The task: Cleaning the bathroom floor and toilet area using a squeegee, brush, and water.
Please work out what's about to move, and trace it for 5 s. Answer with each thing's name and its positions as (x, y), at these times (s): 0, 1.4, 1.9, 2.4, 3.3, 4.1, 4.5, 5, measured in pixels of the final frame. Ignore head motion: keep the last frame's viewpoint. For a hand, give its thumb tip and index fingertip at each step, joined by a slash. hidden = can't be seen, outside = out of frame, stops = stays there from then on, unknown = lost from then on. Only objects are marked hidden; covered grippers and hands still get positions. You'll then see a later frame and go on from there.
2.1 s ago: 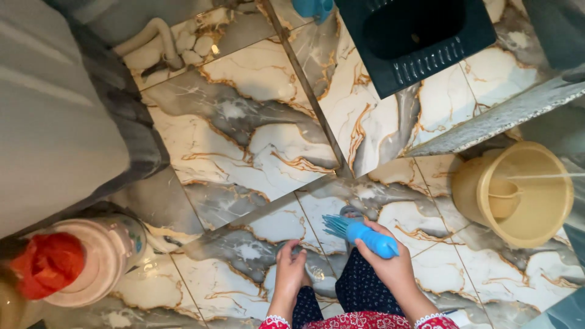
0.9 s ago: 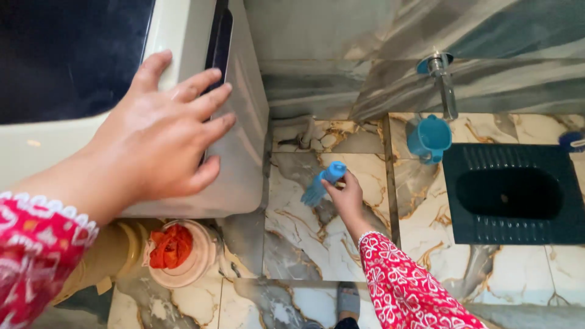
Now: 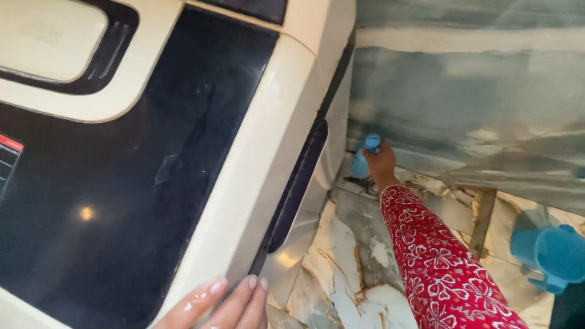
blue hand brush: (365, 156) (341, 159) (341, 159) (341, 159) hidden hidden hidden hidden
left hand: (238, 303)/(254, 294) outside outside outside outside outside outside outside
right hand: (361, 149)/(371, 140) outside outside outside outside outside unknown

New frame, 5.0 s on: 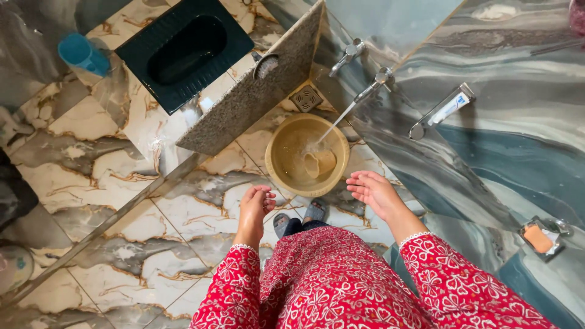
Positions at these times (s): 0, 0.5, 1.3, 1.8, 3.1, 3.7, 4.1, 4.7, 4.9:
wide beige plastic basin: (307, 155) (307, 155) (307, 155) (312, 149) (202, 267) outside outside outside outside
beige plastic mug: (320, 164) (320, 164) (320, 164) (314, 160) (205, 208) (114, 267) (81, 289) outside outside
chrome water tap: (377, 82) (381, 81) (400, 90) hidden hidden hidden hidden hidden hidden
left hand: (262, 191)/(267, 188) (270, 218)/(273, 217) (306, 196)/(296, 202) (302, 184)/(300, 180) (226, 285)/(223, 289) outside outside outside outside
right hand: (361, 176)/(354, 175) (369, 96)/(388, 83) (337, 163)/(332, 151) (316, 171)/(317, 158) (220, 214)/(214, 206) (121, 270)/(113, 264) (84, 295)/(76, 286) outside outside

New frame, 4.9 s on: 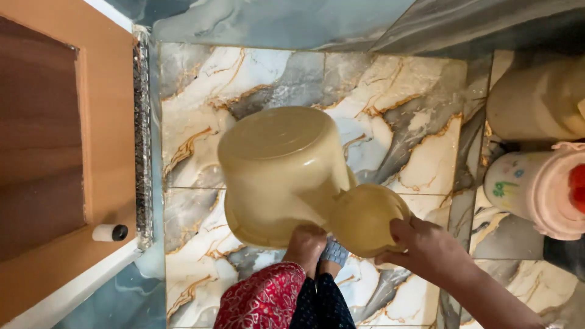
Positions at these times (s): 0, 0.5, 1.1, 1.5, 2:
wide beige plastic basin: (285, 175) (300, 178) (299, 178) (306, 190) (316, 202)
beige plastic mug: (368, 220) (372, 240) (405, 228) (427, 278) (497, 318)
left hand: (322, 242)/(319, 241) (341, 238)/(342, 239) (326, 243)/(324, 243) (330, 235)/(326, 235) (330, 263)/(326, 266)
right hand: (381, 260)/(397, 232) (369, 198)/(389, 199) (462, 205)/(440, 217) (492, 284)/(464, 282) outside

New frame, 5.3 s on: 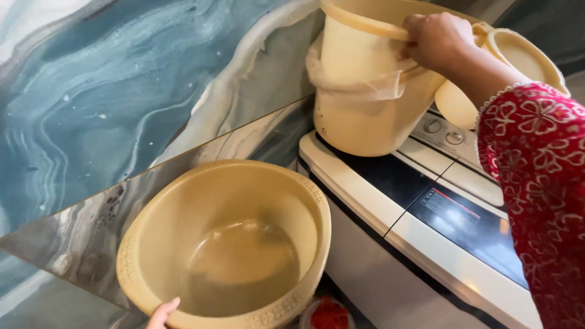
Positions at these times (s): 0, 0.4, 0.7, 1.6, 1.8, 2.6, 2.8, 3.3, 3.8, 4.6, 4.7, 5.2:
wide beige plastic basin: (226, 245) (278, 195) (318, 164) (374, 143) (368, 143) (362, 172) hidden hidden hidden hidden hidden hidden
beige plastic mug: (498, 73) outside outside (543, 65) (540, 63) hidden hidden hidden hidden hidden hidden hidden
beige bucket with plastic wrap: (379, 78) (377, 26) (369, 27) (395, 70) (391, 67) hidden hidden hidden hidden hidden hidden hidden
left hand: (177, 294)/(184, 282) (215, 210)/(215, 202) (257, 154)/(256, 155) (327, 122)/(332, 122) (324, 124)/(334, 134) outside outside outside outside outside outside outside
right hand: (403, 56)/(414, 38) outside outside (433, 94)/(444, 80) (431, 94)/(436, 68) outside outside unknown

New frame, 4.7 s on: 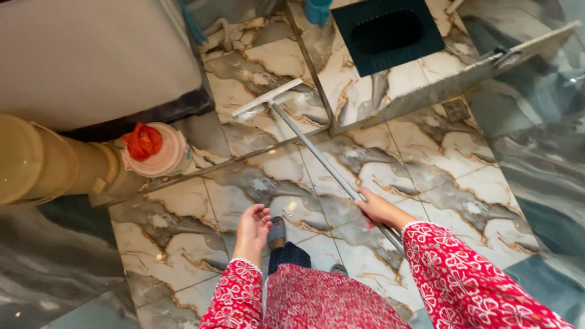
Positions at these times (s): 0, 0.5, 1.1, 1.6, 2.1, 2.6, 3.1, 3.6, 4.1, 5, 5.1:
long-handled floor squeegee: (320, 157) (260, 88) (327, 187) (243, 138) (320, 170) (284, 103) (282, 27) (319, 8) (295, 2) (355, 165) (352, 177)
left hand: (256, 205)/(261, 207) (228, 179)/(232, 180) (230, 177)/(235, 178) (214, 195)/(219, 196) (210, 190)/(215, 190) (209, 187)/(215, 187) (202, 200)/(208, 200) (212, 171)/(217, 171) (208, 162)/(213, 162) (199, 167)/(203, 168) (199, 180)/(203, 180)
right hand: (356, 202)/(356, 195) (299, 126)/(307, 138) (386, 234)/(398, 248) (297, 173)/(306, 179) (391, 199)/(404, 204) (346, 110)/(364, 109) (318, 34)/(333, 30) (367, 10)/(379, 10) (323, 17)/(336, 17) (402, 203)/(413, 212) (400, 224)/(407, 233)

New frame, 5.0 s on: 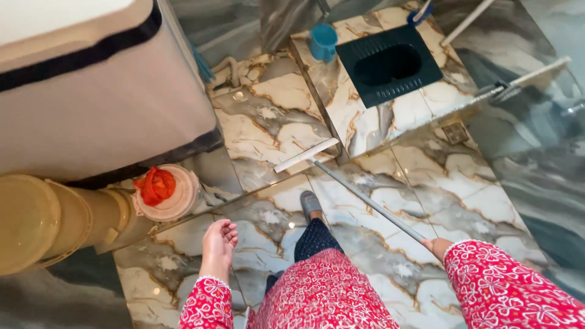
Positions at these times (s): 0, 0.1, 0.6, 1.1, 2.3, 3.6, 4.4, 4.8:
long-handled floor squeegee: (370, 203) (369, 216) (378, 284) (303, 270) (272, 233) (346, 247) outside (247, 288)
left hand: (222, 222)/(225, 222) (222, 235)/(226, 235) (224, 270)/(228, 270) (196, 327)/(201, 323) outside outside outside outside
right hand: (418, 238)/(429, 246) (420, 262)/(426, 269) outside (362, 280)/(375, 278) (319, 219)/(329, 212) (413, 251)/(416, 241) (234, 320)/(235, 312) (301, 254)/(294, 247)

